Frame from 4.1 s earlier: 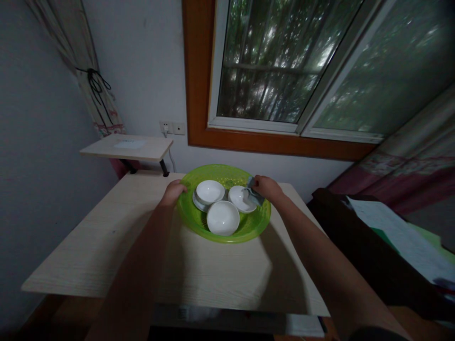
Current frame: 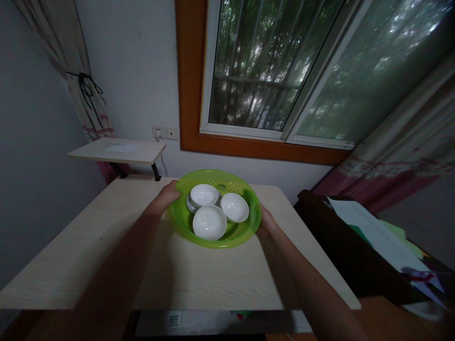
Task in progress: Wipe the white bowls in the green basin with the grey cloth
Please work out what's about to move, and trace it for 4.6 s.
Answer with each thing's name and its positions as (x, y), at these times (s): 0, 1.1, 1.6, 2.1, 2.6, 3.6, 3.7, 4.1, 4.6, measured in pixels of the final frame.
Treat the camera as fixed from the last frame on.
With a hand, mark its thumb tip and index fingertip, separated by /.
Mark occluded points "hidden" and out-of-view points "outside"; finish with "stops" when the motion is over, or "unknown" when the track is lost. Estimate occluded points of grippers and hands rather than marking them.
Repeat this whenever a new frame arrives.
right hand: (249, 200)/(242, 195) (245, 198)/(242, 196) (253, 211)/(249, 204) (246, 203)/(242, 200) (245, 206)/(241, 200) unknown

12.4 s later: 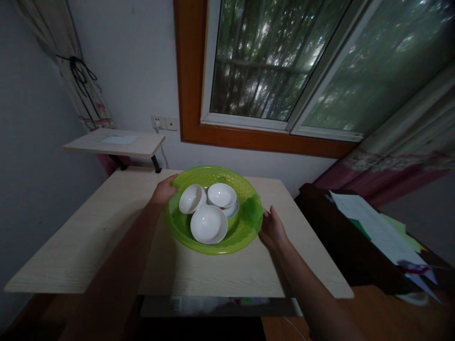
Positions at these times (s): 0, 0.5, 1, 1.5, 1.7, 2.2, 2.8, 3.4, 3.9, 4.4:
grey cloth: (259, 214) (260, 216) (260, 217) (261, 219) (262, 219) (262, 204) (265, 209) (265, 202) (266, 202) (268, 208)
right hand: (268, 206)/(256, 206) (261, 191)/(248, 191) (260, 191)/(247, 192) (270, 220)/(267, 219) (269, 223)/(268, 216) (272, 205)/(266, 197) (278, 208)/(269, 201) stops

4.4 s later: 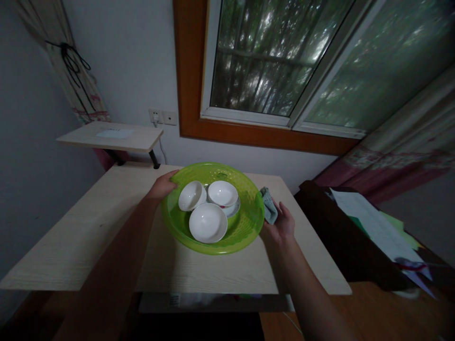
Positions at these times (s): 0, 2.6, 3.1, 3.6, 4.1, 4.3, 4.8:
green plastic basin with white bowls: (213, 207) (214, 194) stops
grey cloth: (268, 206) (259, 192) (259, 200) (257, 198) (258, 202) (262, 201) (264, 195)
right hand: (277, 204)/(271, 195) (257, 187)/(259, 188) (258, 196)/(261, 197) (255, 187)/(260, 188) (261, 194)/(261, 197) (259, 203)/(260, 199) (264, 193)/(263, 191)

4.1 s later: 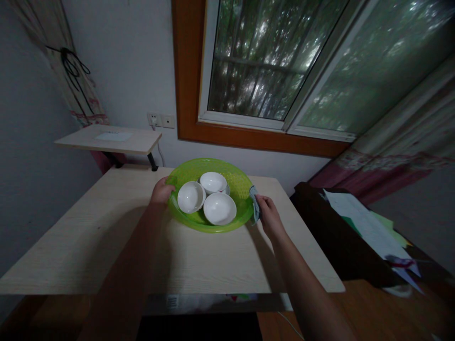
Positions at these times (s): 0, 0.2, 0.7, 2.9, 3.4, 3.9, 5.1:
grey cloth: (255, 203) (258, 202) (261, 196) hidden (254, 188) (258, 205) (259, 201)
left hand: (178, 186)/(176, 179) (178, 187)/(177, 179) (178, 187)/(176, 179) (177, 188)/(177, 180) (177, 188)/(176, 179) (177, 188)/(176, 179) (174, 199)/(173, 184)

